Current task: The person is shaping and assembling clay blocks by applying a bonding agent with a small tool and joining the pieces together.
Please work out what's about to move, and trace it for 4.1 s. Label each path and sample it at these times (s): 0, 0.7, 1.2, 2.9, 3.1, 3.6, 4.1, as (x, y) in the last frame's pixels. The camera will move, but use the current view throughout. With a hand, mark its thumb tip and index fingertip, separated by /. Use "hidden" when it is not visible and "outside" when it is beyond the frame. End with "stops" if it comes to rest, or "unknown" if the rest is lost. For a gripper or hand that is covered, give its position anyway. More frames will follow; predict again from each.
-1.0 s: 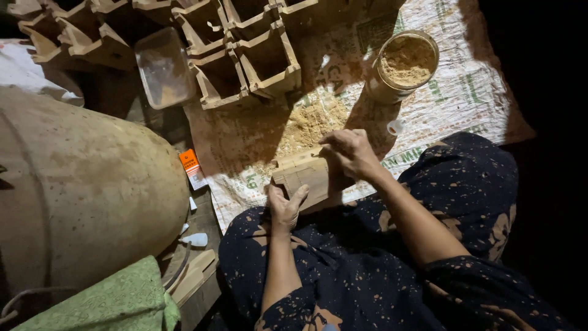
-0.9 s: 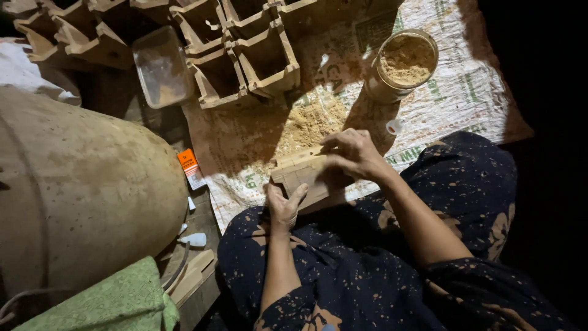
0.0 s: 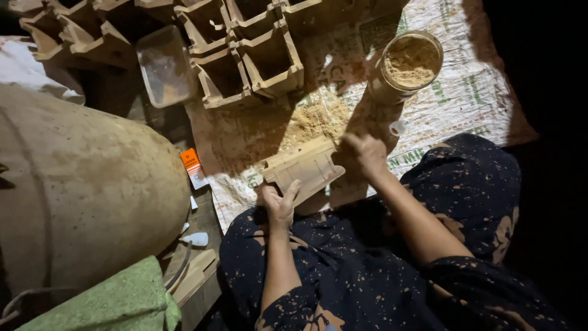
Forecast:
tan rectangular clay block with notched ends: (301, 171) (306, 170) (308, 170) (317, 168) (319, 169) (303, 166) (305, 167)
left hand: (300, 185)/(289, 182) (278, 181)/(285, 176) (279, 179)/(281, 179) (292, 189)/(276, 179) (287, 193)/(273, 182) (271, 185)/(253, 179) (289, 194)/(270, 179)
right hand: (351, 149)/(343, 137) (334, 149)/(336, 147) (298, 181)/(296, 160) (292, 195)/(285, 175) (293, 194)/(287, 169) (378, 102)/(376, 93) (419, 65)/(445, 43)

